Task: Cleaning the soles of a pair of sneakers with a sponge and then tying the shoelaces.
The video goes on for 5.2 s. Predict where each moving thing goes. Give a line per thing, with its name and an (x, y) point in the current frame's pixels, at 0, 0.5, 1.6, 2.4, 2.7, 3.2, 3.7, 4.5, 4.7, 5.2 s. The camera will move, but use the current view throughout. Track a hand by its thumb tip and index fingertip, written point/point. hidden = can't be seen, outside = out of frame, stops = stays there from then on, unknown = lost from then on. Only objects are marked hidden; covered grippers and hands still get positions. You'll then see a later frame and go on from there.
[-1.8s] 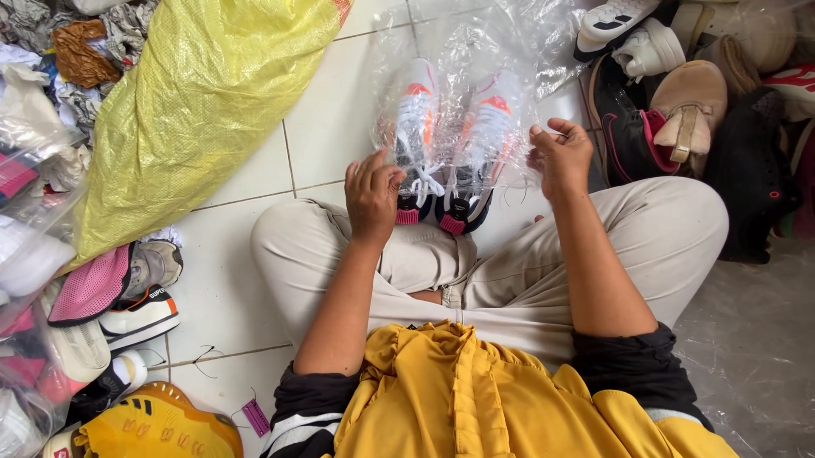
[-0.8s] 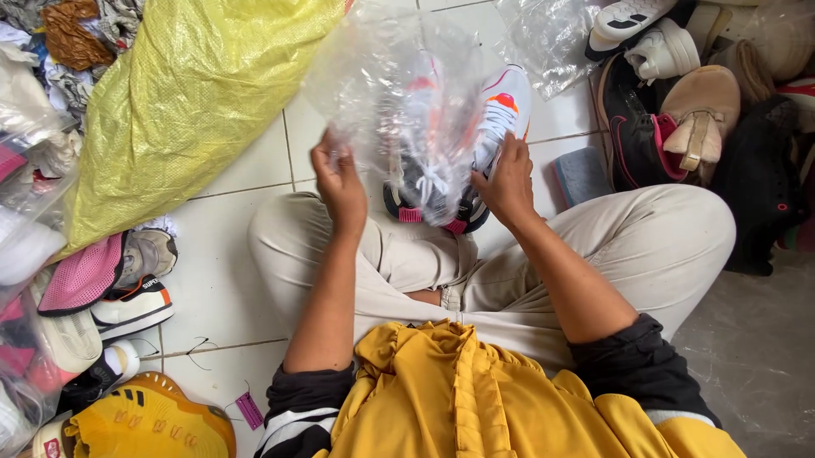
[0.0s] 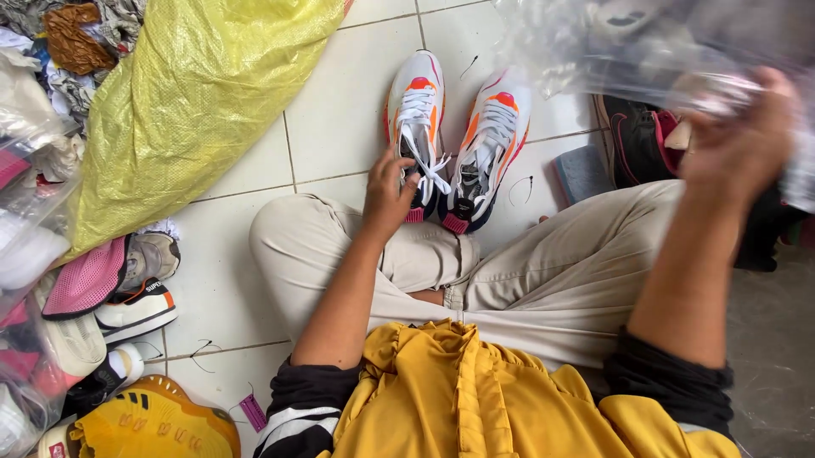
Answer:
clear plastic bag: (681, 64) (773, 155) stops
white and orange sneaker: (489, 145) (489, 145) (489, 145) (489, 145) (489, 145) (489, 145) (489, 145) (498, 143) (509, 144) (512, 149)
white shoelaces: (430, 169) (432, 172) (436, 157) (435, 169) (437, 172) (444, 158) (457, 162) (478, 156) (487, 152) (481, 164)
left hand: (416, 175)/(413, 163) (425, 179)/(426, 176) (419, 159)/(423, 168) (434, 166)/(439, 170) (433, 163)/(438, 166) (395, 150)/(403, 150) (458, 190)/(445, 176) (479, 187)/(470, 181) (481, 178)/(476, 175) (471, 151)/(478, 160)
right hand: (762, 76)/(757, 73) (811, 162)/(765, 129) (553, 118)/(544, 121) (445, 175)/(447, 170) (444, 174)/(447, 172) (502, 134)/(502, 152) (514, 143)/(514, 136) (516, 154)/(507, 146) (508, 156)/(501, 142) (488, 173)/(479, 152)

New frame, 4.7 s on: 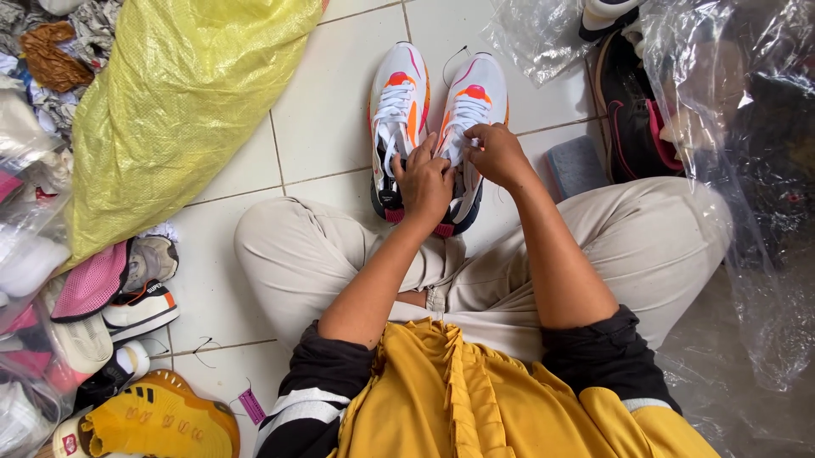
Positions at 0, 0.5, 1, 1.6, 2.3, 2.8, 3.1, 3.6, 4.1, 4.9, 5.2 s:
white shoelaces: (456, 145) (444, 159) (436, 156) (428, 147) (397, 161) (446, 123) (439, 133) (439, 117) (481, 83) (468, 70) (469, 59)
left hand: (452, 171)/(447, 169) (435, 145)/(444, 154) (426, 155)/(432, 159) (415, 153)/(419, 164) (361, 152)/(377, 154) (391, 169)/(407, 165) (391, 141)/(393, 139) (417, 103)/(421, 93) (468, 69)/(474, 36) (434, 128)/(436, 114) (428, 118)/(455, 113)
right hand: (475, 149)/(469, 134) (448, 169)/(439, 147) (445, 162)/(446, 153) (444, 149)/(439, 146) (422, 177)/(417, 182) (479, 115)/(467, 126) (491, 107)/(478, 119) (457, 111)/(449, 108) (416, 122)/(427, 106) (450, 50)/(466, 54) (465, 11)/(471, 37)

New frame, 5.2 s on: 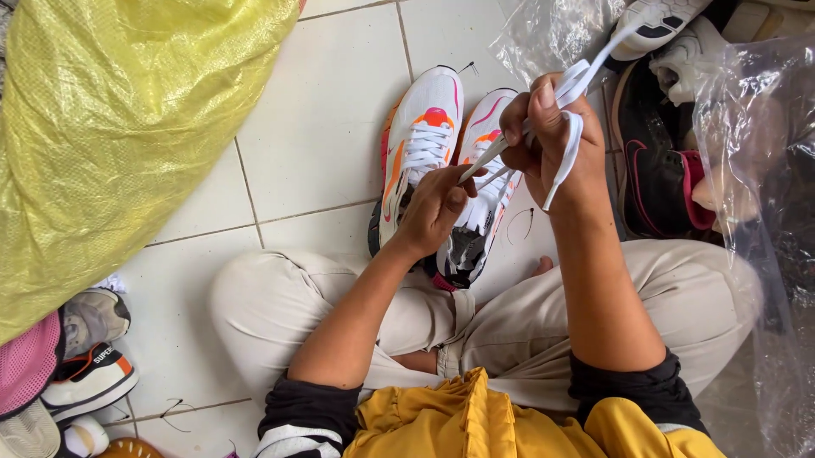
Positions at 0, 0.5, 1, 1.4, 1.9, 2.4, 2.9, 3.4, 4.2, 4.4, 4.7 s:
white shoelaces: (522, 130) (489, 128) (470, 132) (441, 160) (468, 184) (457, 172) (449, 174) (445, 177) (447, 178) (445, 176) (437, 171)
left hand: (460, 189)/(485, 173) (430, 153)/(451, 166) (480, 199)/(469, 204) (457, 176)/(447, 219) (441, 156)/(471, 177) (447, 157)/(467, 177) (450, 159)/(454, 204) (444, 160)/(467, 180) (439, 154)/(460, 180) (436, 155)/(455, 168) (436, 152)/(455, 168)
right hand: (538, 88)/(535, 113) (532, 106)/(528, 89) (460, 147)/(449, 107) (448, 155)/(448, 174) (536, 198)/(560, 212) (595, 270)/(592, 225) (453, 198)/(463, 174) (456, 190)/(453, 184) (480, 202)/(456, 190) (457, 192)/(457, 169) (451, 185)/(447, 175)

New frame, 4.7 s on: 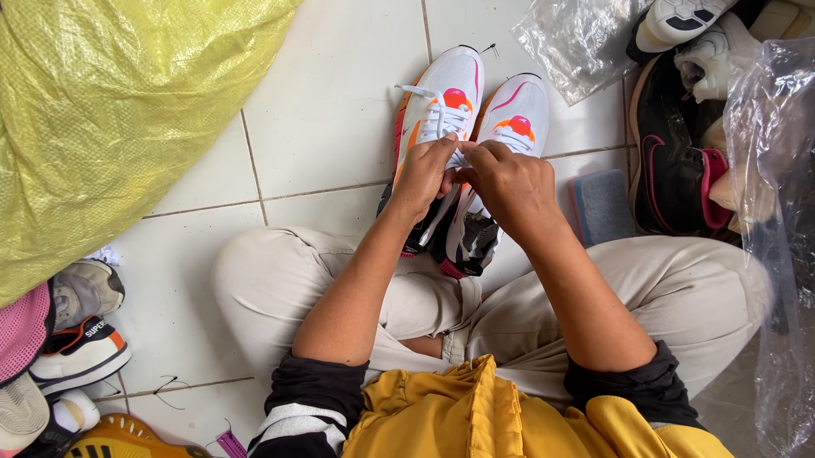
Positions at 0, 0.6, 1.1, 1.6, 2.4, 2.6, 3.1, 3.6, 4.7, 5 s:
white and orange sneaker: (432, 141) (432, 141) (432, 141) (432, 141) (427, 153) (431, 156) (431, 157) (434, 150) stops
white shoelaces: (456, 153) (462, 146) (475, 166) (475, 172) (461, 167) (465, 170) (463, 171) (477, 198) (500, 162) (502, 153)
left hand: (456, 133)/(473, 151) (470, 163)/(435, 114) (489, 191)/(474, 168) (459, 186)/(463, 189) (385, 159)/(390, 179) (380, 161)/(384, 182) (377, 172)/(386, 189) (431, 215)/(436, 230) (469, 171)/(477, 174) (470, 162)/(475, 177)
right hand: (469, 169)/(467, 157) (487, 165)/(480, 156) (492, 173)/(482, 176) (501, 177)/(488, 171) (541, 176)/(536, 170) (553, 172)/(546, 162) (545, 176)/(537, 168) (529, 192)/(509, 175) (527, 153)/(516, 173) (586, 116)/(547, 123)

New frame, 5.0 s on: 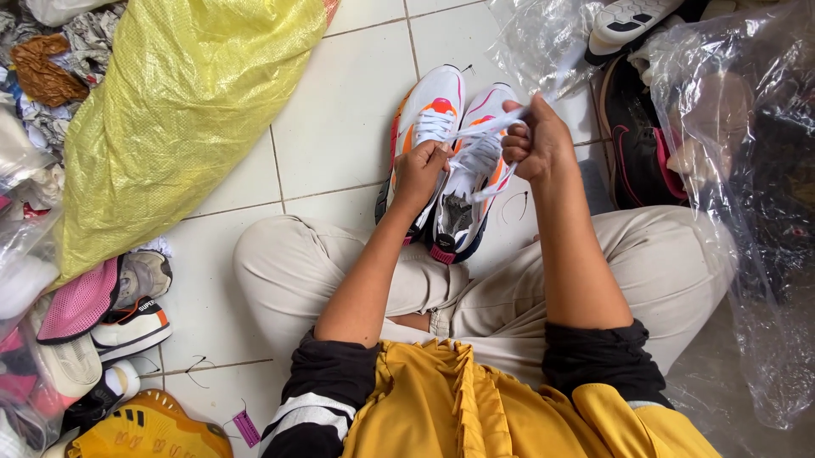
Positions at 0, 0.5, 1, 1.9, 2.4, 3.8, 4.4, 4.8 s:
white shoelaces: (471, 135) (470, 134) (462, 116) (443, 140) (441, 148) (449, 159) stops
left hand: (444, 144)/(451, 158) (456, 153)/(455, 160) (461, 154)/(458, 169) (442, 140)/(440, 168) (443, 168)/(426, 139) (451, 169)/(443, 160) (437, 166)/(438, 171) (427, 178)/(427, 176)
right hand: (537, 98)/(507, 108) (479, 117)/(483, 91) (478, 103)/(485, 47) (451, 160)/(448, 145) (451, 146)/(454, 142) (446, 152)/(445, 167) (452, 161)/(449, 166) (477, 147)/(472, 142)

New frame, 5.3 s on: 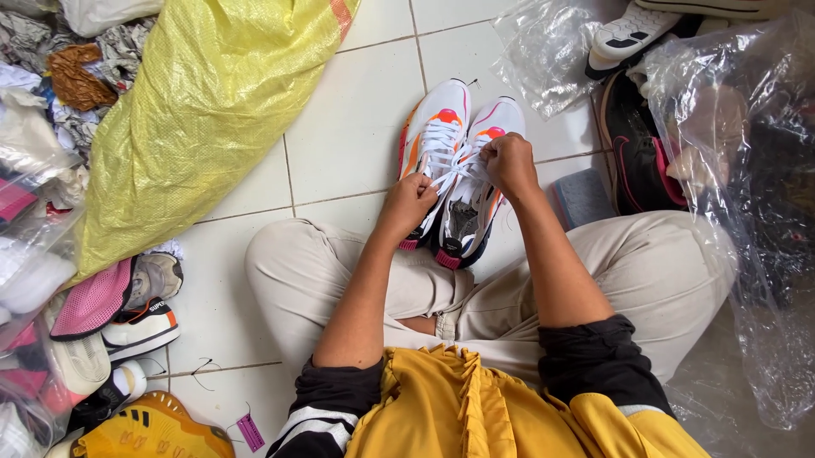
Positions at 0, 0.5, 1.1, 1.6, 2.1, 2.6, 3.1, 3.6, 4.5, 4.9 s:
white shoelaces: (456, 167) (455, 168) (457, 170) (458, 165) (455, 164) (457, 161) (464, 145) (462, 138) (467, 124) (475, 132)
left hand: (434, 191)/(435, 189) (421, 193)/(424, 179) (421, 207)/(433, 199) (423, 180)/(441, 167) (426, 184)/(420, 183) (445, 158)/(442, 157) (465, 150)/(442, 115) (457, 146)/(462, 146) (467, 165)/(465, 167) (460, 158)/(462, 158)
right hand: (486, 154)/(484, 152) (488, 153)/(485, 151) (487, 152)/(483, 149) (486, 157)/(481, 154) (487, 159)/(484, 155) (495, 160)/(486, 154) (462, 155)/(464, 151) (470, 140)/(476, 135) (478, 107)/(492, 51) (507, 128)/(495, 106)

